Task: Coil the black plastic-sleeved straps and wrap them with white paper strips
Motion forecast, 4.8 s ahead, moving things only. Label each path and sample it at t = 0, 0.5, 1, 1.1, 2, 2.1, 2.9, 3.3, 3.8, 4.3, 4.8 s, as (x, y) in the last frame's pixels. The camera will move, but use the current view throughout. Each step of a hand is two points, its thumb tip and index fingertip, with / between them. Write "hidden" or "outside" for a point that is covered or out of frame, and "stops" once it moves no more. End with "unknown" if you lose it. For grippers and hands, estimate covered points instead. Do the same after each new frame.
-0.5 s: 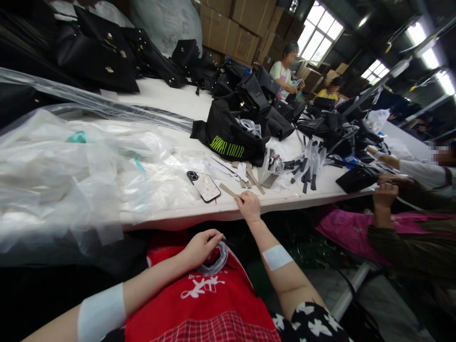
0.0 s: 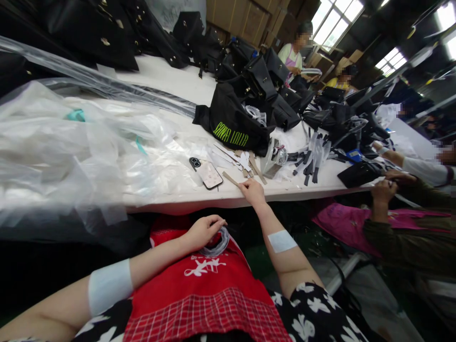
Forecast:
black plastic-sleeved strap: (215, 241) (214, 241) (213, 241) (212, 241) (215, 243) (215, 244) (220, 245) (218, 245) (220, 243) (222, 227) (226, 230)
white paper strip: hidden hidden (246, 169) (252, 170) (227, 233) (231, 235) (232, 228) (228, 225) (229, 229) (228, 218) (224, 224)
left hand: (227, 221)/(226, 228) (225, 220)/(224, 227) (224, 221)/(223, 227) (223, 221)/(223, 226) (223, 221)/(225, 229) (222, 223)/(224, 229) (229, 232)/(228, 237) (225, 228)/(221, 230) (228, 232)/(224, 228) (230, 212)/(227, 214) (227, 219)/(224, 222)
right hand: (240, 184)/(240, 187) (239, 186)/(239, 187) (247, 175)/(245, 175) (251, 176)/(249, 175) (223, 235)/(228, 238) (225, 236)/(231, 237) (226, 222)/(228, 225) (232, 227)/(226, 226) (226, 230)/(228, 229) (231, 236)/(227, 215) (285, 160)/(281, 164)

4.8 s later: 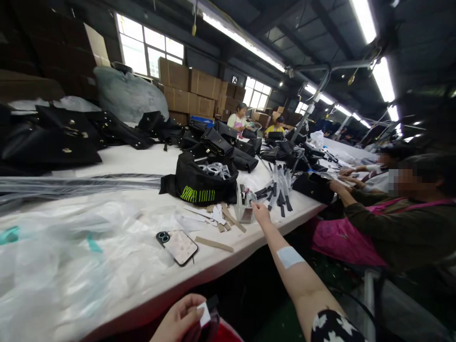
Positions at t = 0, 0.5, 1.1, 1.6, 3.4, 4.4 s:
black plastic-sleeved strap: (207, 321) (210, 320) (198, 306) (194, 306) hidden hidden
white paper strip: (204, 314) (207, 316) (201, 299) (196, 297) hidden hidden
left hand: (204, 305)/(205, 308) (209, 309)/(209, 312) (204, 298)/(200, 295) (192, 294)/(192, 290) (148, 274)/(151, 265) (149, 187)/(148, 188)
right hand: (252, 203)/(251, 208) (250, 213)/(250, 217) (232, 247)/(232, 251) (197, 300)/(204, 312) (202, 180)/(201, 181) (221, 243)/(218, 241)

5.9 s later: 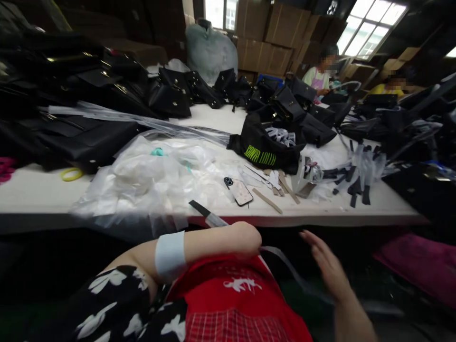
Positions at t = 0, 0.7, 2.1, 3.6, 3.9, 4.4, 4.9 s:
black plastic-sleeved strap: (264, 248) (265, 261) (286, 240) (265, 230) (289, 244) (265, 216) (272, 210)
left hand: (257, 254)/(251, 253) (252, 261)/(239, 266) (282, 244)/(273, 249) (267, 199)/(271, 202) (281, 228)/(271, 245) (268, 176)/(274, 183) (267, 189)/(269, 218)
right hand: (314, 249)/(302, 235) (278, 261)/(282, 277) (290, 240)/(289, 254) (258, 257)/(249, 264) (302, 233)/(300, 231) (255, 250)/(243, 256) (290, 216)/(281, 217)

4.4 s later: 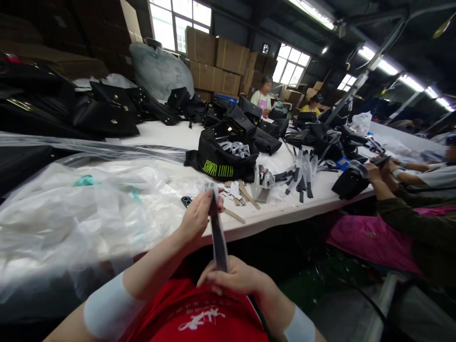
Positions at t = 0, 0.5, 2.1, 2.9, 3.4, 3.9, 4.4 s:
white paper strip with brown back: (234, 216) (234, 216) (234, 216) (234, 216) (234, 216) (226, 209) (221, 284)
black plastic-sleeved strap: (218, 233) (228, 224) (225, 228) (222, 242) (215, 280) (204, 286) (209, 285)
left hand: (213, 191)/(224, 196) (218, 204)/(222, 234) (223, 208)/(232, 228) (219, 223)/(223, 225) (220, 257)/(226, 257) (208, 260)/(213, 264) (213, 259)/(218, 263)
right hand: (211, 275)/(200, 286) (247, 226)/(241, 228) (238, 223)/(221, 238) (223, 248)/(223, 238) (217, 266)/(220, 260) (233, 213)/(233, 215) (235, 282)/(242, 288)

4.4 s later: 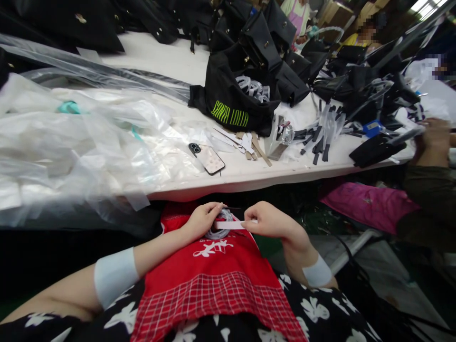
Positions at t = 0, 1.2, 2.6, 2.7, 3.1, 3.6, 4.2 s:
white paper strip with brown back: (231, 225) (231, 211) (230, 216) (232, 210) (234, 205) (236, 211) (235, 212)
left hand: (224, 205)/(227, 209) (232, 214)/(225, 219) (228, 209)/(225, 211) (234, 218)/(229, 213) (239, 214)/(233, 220) (239, 222)/(231, 226) (238, 217)/(235, 219)
right hand: (245, 225)/(251, 231) (229, 207)/(233, 207) (231, 211)/(230, 211) (232, 208)/(231, 207) (235, 203)/(233, 208) (233, 213)/(233, 212) (236, 210)/(233, 211)

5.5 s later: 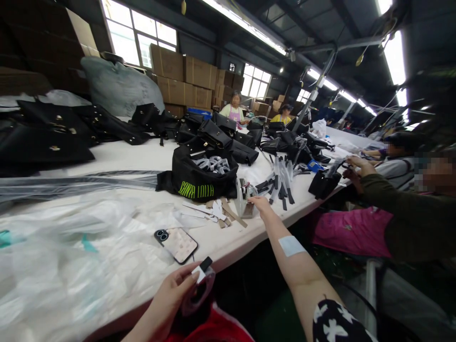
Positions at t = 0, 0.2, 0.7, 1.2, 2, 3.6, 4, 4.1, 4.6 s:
white paper strip with brown back: (199, 274) (200, 274) (206, 266) (199, 268) (193, 251) hidden hidden hidden hidden
black plastic-sleeved strap: (199, 287) (200, 287) (206, 264) (196, 271) (196, 256) hidden hidden hidden hidden
black plastic-sleeved strap: hidden hidden hidden hidden hidden (41, 140) (104, 341) (147, 284) outside
left hand: (203, 272)/(205, 267) (204, 271)/(207, 265) (209, 265)/(207, 253) (199, 265)/(199, 257) (186, 273)/(193, 256) (37, 155)/(32, 166) (170, 307)/(169, 304) (136, 283)/(139, 286) outside
right hand: (248, 198)/(248, 202) (251, 204)/(252, 208) (221, 255)/(222, 261) (200, 280)/(201, 283) (197, 266)/(195, 252) unknown

